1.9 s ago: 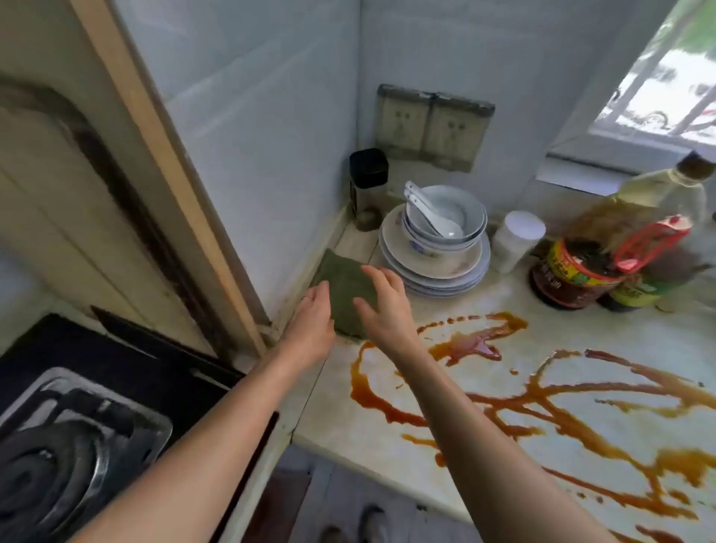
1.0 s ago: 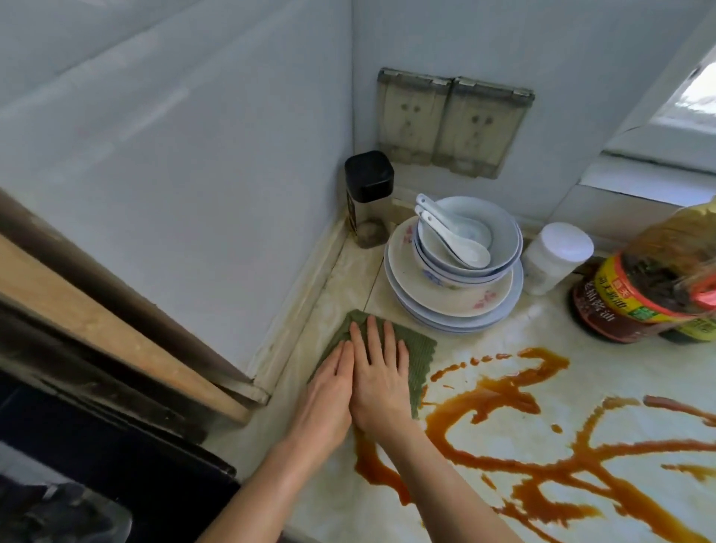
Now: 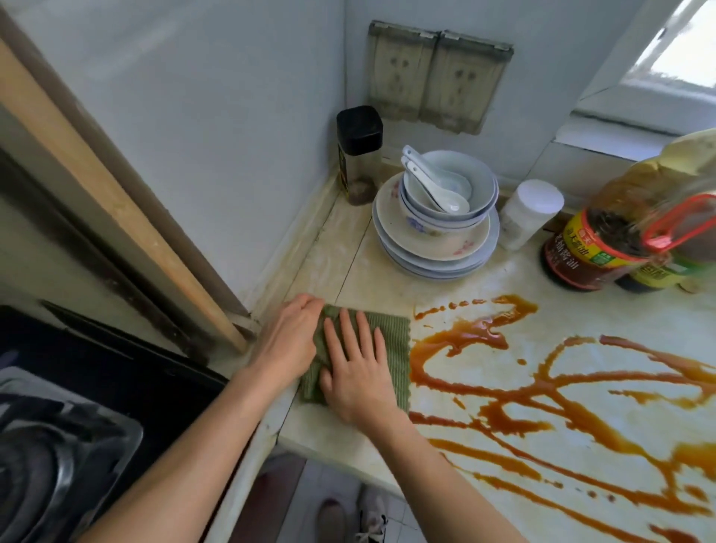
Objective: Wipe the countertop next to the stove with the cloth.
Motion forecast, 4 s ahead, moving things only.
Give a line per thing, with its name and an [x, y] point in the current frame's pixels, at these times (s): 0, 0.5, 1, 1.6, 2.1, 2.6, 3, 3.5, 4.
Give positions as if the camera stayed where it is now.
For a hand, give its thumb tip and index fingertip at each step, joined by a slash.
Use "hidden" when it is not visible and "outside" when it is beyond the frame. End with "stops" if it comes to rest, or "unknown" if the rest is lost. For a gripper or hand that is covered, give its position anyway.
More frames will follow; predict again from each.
green ribbed cleaning cloth: [358, 358] [368, 396] [386, 404] [426, 413] [444, 409] [425, 391] [418, 368] [430, 347] [455, 357]
left hand: [302, 321]/[323, 292] [300, 360]/[322, 320] [295, 378]/[317, 325] [280, 381]/[317, 324] [277, 378]/[318, 323] [290, 371]/[321, 319] [346, 346]/[362, 302] [361, 345]/[377, 297] [367, 334]/[387, 294]
right hand: [322, 369]/[328, 324] [337, 420]/[330, 366] [336, 413]/[344, 368] [378, 409]/[384, 368] [396, 400]/[404, 361] [376, 390]/[390, 349] [376, 369]/[381, 331] [388, 344]/[392, 311] [407, 349]/[416, 318]

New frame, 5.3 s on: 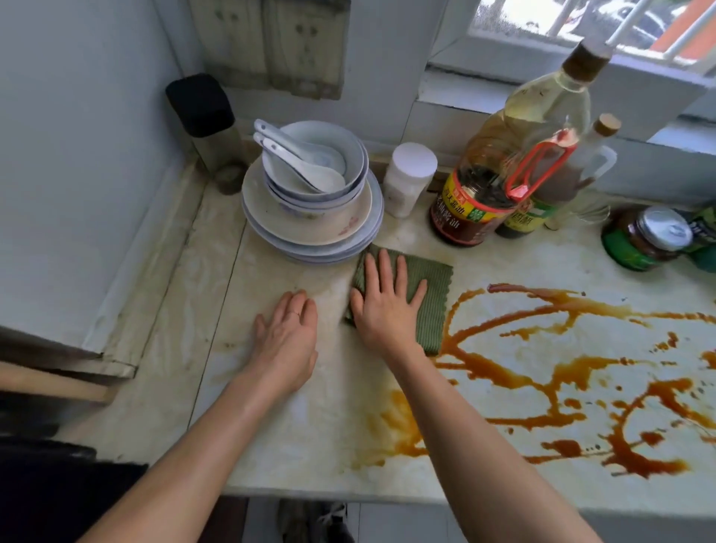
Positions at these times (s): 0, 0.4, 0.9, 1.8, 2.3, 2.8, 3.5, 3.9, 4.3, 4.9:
green ribbed cleaning cloth: [401, 298] [411, 272] [399, 324] [399, 375] [411, 407] [444, 426] [428, 440] [479, 449] [503, 440] [453, 439]
left hand: [316, 345]/[310, 295] [318, 346]/[312, 295] [318, 348]/[311, 296] [260, 375]/[287, 316] [259, 387]/[291, 326] [264, 386]/[290, 326] [280, 381]/[293, 326] [325, 377]/[351, 323] [346, 372]/[373, 321] [353, 377]/[379, 320]
right hand: [355, 285]/[373, 255] [366, 256]/[386, 228] [349, 317]/[364, 280] [353, 374]/[351, 329] [372, 408]/[362, 358] [401, 431]/[398, 385] [379, 455]/[372, 416] [428, 446]/[427, 402] [458, 436]/[457, 394] [406, 451]/[403, 401]

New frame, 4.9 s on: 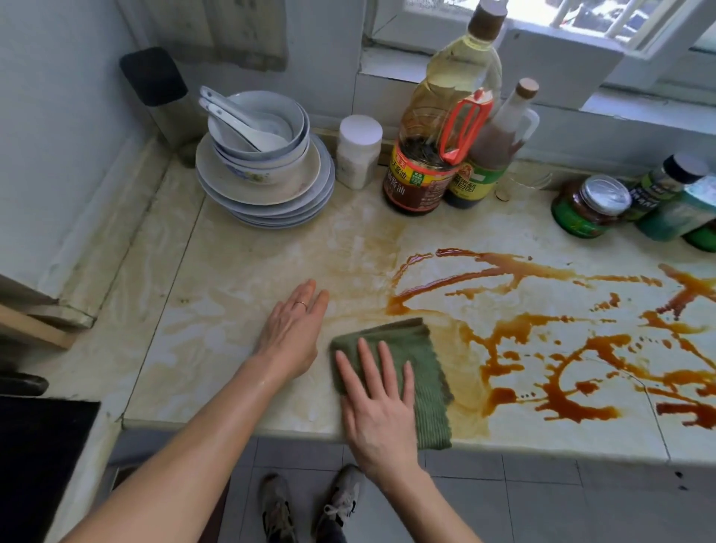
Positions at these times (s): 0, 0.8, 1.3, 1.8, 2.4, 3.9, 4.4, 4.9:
green ribbed cleaning cloth: [392, 384] [436, 339] [423, 350] [421, 348] [386, 343] [384, 253] [408, 268] [415, 286]
left hand: [298, 327]/[325, 276] [292, 325]/[324, 277] [291, 324]/[324, 277] [296, 323]/[322, 277] [302, 324]/[324, 277] [302, 284]/[320, 242] [301, 290]/[318, 244] [301, 291]/[317, 246]
right hand: [348, 396]/[346, 350] [387, 339]/[384, 306] [429, 313]/[435, 295] [414, 336]/[432, 325] [344, 346]/[334, 319] [343, 237]/[349, 211] [361, 262]/[365, 239] [372, 283]/[375, 254]

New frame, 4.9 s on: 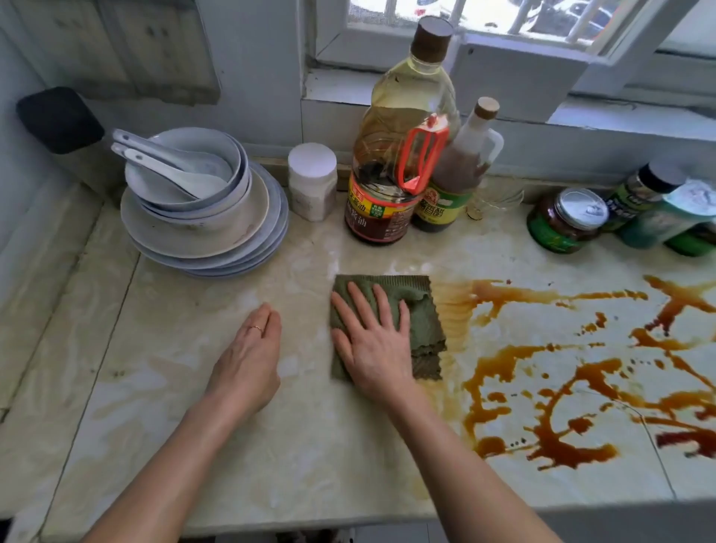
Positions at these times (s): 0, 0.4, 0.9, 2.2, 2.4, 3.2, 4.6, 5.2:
green ribbed cleaning cloth: [386, 327] [384, 358] [396, 382] [430, 455] [466, 449] [473, 437] [454, 356] [438, 294]
left hand: [256, 349]/[272, 294] [264, 347]/[272, 300] [257, 350]/[271, 301] [340, 444]/[345, 382] [325, 449]/[342, 380] [343, 437]/[344, 381] [375, 348]/[374, 296] [367, 346]/[373, 293]
right hand: [338, 328]/[340, 294] [329, 364]/[336, 325] [347, 395]/[347, 353] [379, 526]/[369, 459] [441, 514]/[416, 466] [421, 468]/[407, 421] [405, 375]/[396, 336] [400, 286]/[391, 258]

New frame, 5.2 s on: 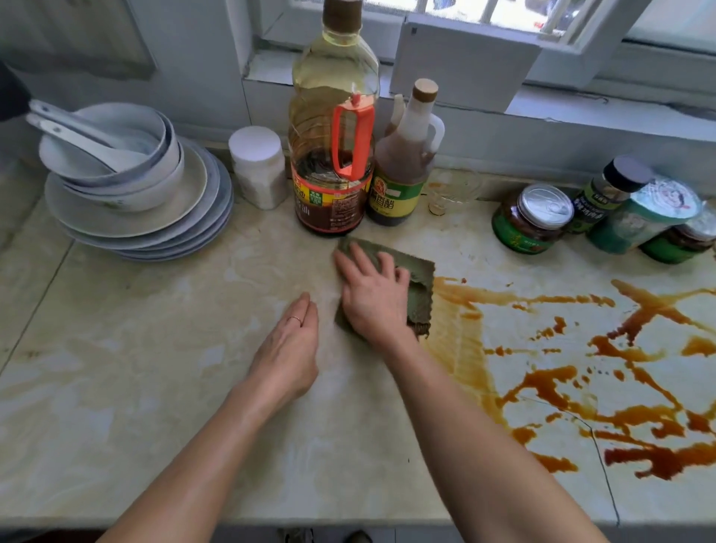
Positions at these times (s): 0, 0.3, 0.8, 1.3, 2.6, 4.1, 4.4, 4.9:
green ribbed cleaning cloth: [385, 290] [425, 297] [415, 325] [423, 369] [446, 447] [534, 428] [505, 420] [492, 385]
left hand: [297, 340]/[311, 285] [296, 344]/[308, 285] [299, 347]/[310, 288] [294, 349]/[310, 289] [358, 415]/[369, 351] [353, 452]/[361, 375] [355, 451]/[363, 378] [358, 447]/[363, 375]
right hand: [345, 280]/[339, 250] [379, 280]/[389, 245] [363, 315]/[371, 280] [374, 369]/[376, 330] [398, 480]/[383, 436] [480, 438]/[464, 394] [455, 428]/[438, 382] [450, 388]/[429, 346]

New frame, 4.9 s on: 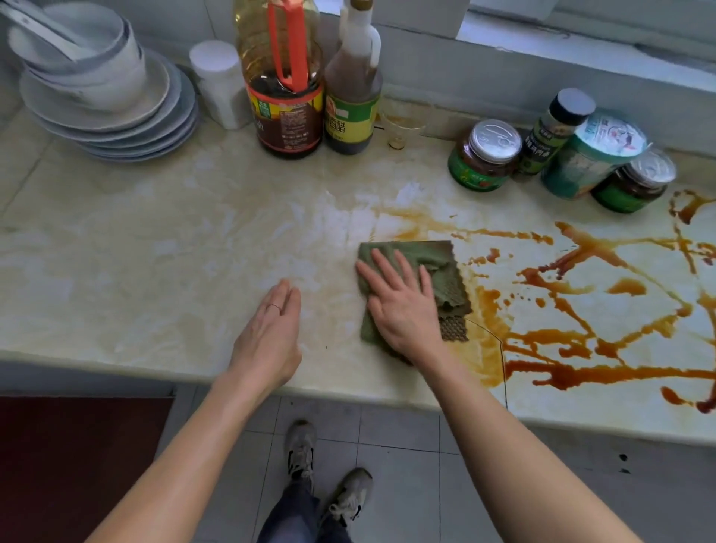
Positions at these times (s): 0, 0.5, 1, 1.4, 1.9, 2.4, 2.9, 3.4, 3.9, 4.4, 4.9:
green ribbed cleaning cloth: [413, 294] [385, 275] [382, 242] [387, 226] [405, 233] [409, 257] [430, 290] [456, 307] [454, 337] [475, 366] [475, 387]
left hand: [279, 327]/[292, 271] [288, 277]/[300, 244] [308, 233]/[317, 192] [310, 230]/[322, 188] [304, 234]/[322, 188] [302, 233]/[320, 190] [302, 237]/[319, 196] [339, 281]/[358, 235] [357, 321]/[363, 276] [371, 342]/[387, 297] [408, 357]/[444, 321]
right hand: [372, 293]/[363, 259] [339, 273]/[337, 246] [337, 242]/[336, 214] [342, 218]/[344, 202] [363, 210]/[375, 188] [369, 254]/[370, 230] [394, 292]/[392, 262] [418, 305]/[416, 274] [407, 353]/[399, 318] [450, 415]/[421, 377] [476, 346]/[479, 343]

